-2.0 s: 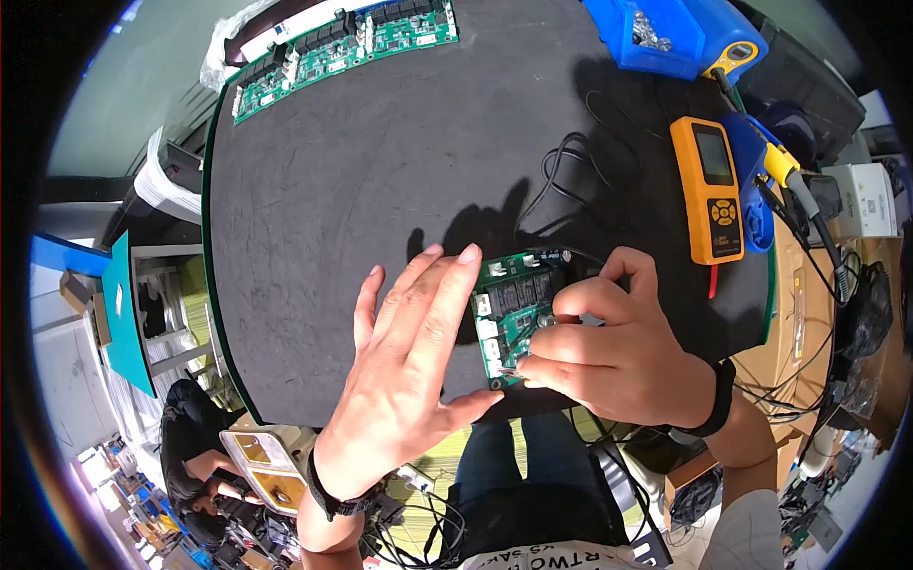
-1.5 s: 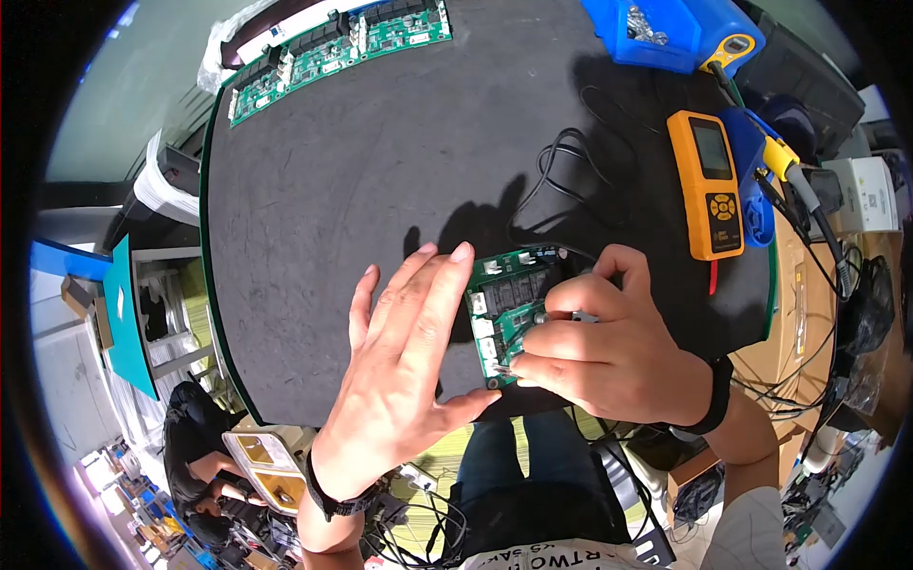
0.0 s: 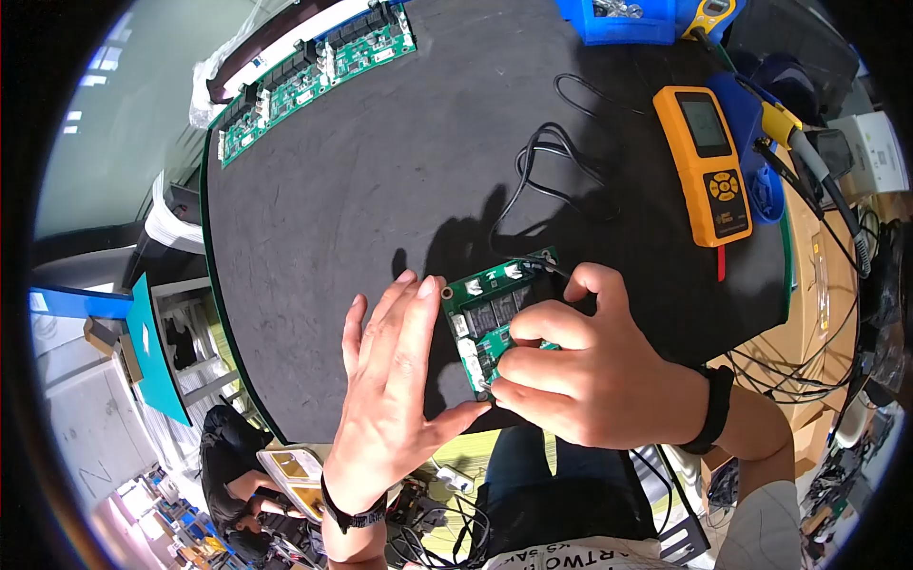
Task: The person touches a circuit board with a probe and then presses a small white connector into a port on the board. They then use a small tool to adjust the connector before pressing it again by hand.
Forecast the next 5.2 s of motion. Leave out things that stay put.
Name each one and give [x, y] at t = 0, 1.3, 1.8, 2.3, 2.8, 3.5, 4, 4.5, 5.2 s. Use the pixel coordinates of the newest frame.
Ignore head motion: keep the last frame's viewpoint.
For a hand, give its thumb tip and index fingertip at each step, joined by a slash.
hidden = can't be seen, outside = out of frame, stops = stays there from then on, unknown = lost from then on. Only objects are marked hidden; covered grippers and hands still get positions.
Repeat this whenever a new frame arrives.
probe with black cable: [495, 361] [510, 350] [509, 350] [512, 350] [505, 350] [498, 347] stops
right hand: [520, 400]/[514, 392] [525, 393]/[520, 387] [526, 395]/[519, 386] [528, 398]/[522, 390] [524, 394]/[519, 383] [511, 394]/[509, 381] [515, 387]/[511, 375] stops

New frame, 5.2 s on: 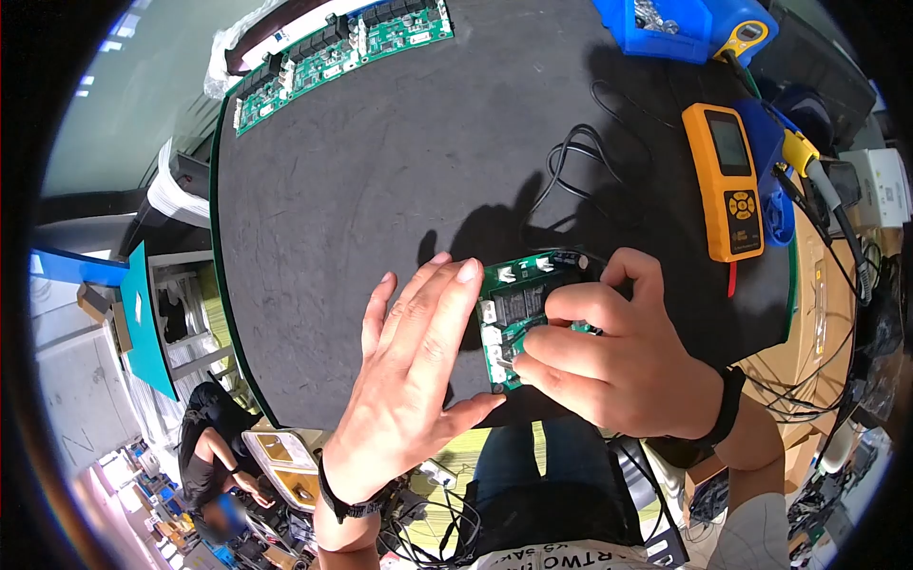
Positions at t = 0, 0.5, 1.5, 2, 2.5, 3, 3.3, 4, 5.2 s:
green circuit board: [521, 315] [521, 314] [521, 313] [521, 313] [521, 313] [522, 315] [519, 313] [513, 308] [485, 316]
probe with black cable: [521, 338] [525, 335] [531, 331] [525, 330] [523, 332] [526, 334] [522, 334] [503, 331] [480, 332]
right hand: [539, 378]/[530, 367] [538, 380]/[536, 368] [535, 378]/[533, 365] [542, 375]/[532, 361] [540, 374]/[530, 360] [532, 380]/[534, 363] [531, 381]/[532, 366] [519, 371]/[519, 355] [497, 354]/[489, 347]

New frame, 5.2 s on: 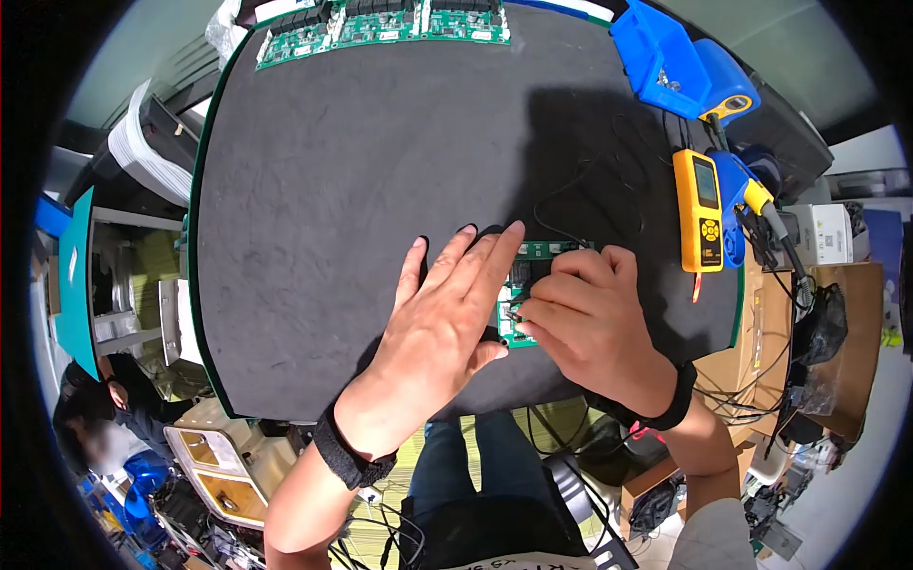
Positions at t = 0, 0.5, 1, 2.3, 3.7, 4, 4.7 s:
left hand: [491, 343]/[514, 232] [490, 341]/[509, 230] [484, 336]/[512, 225] [490, 343]/[521, 217] stops

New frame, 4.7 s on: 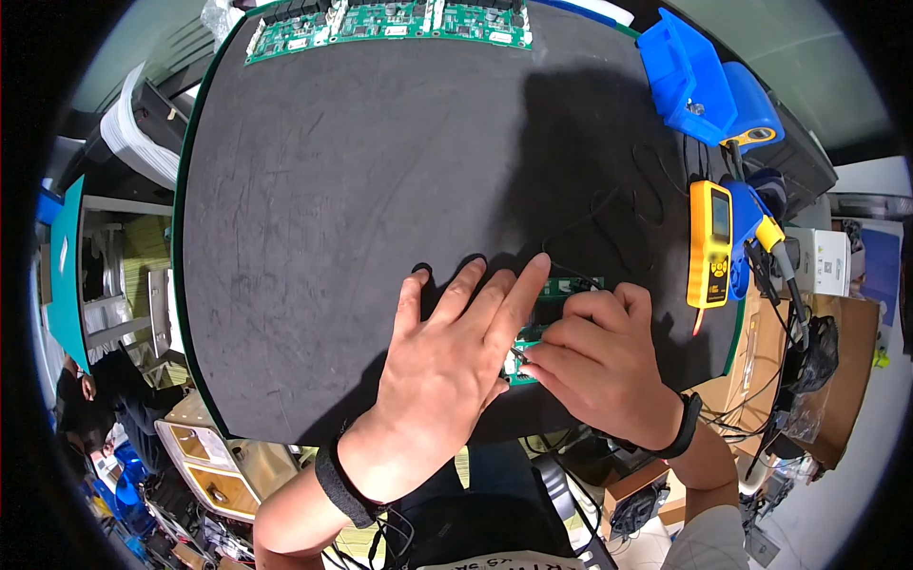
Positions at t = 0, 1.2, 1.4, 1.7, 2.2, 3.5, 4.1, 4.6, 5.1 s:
green circuit board: [536, 326] [534, 329] [534, 328] [532, 327] [532, 326] [568, 319] [550, 318] [542, 324] [533, 331]
left hand: [499, 375]/[536, 258] [493, 374]/[536, 262] [491, 378]/[536, 259] [492, 378]/[535, 261] [492, 376]/[534, 259] [490, 381]/[525, 260] [474, 381]/[501, 267] [499, 390]/[531, 258] [495, 389]/[527, 262]
right hand: [538, 369]/[539, 358] [540, 358]/[539, 349] [541, 361]/[539, 352] [540, 360]/[539, 351] [538, 361]/[537, 349] [512, 377]/[516, 359] [523, 367]/[525, 352] [531, 372]/[536, 354] [538, 358]/[544, 357]

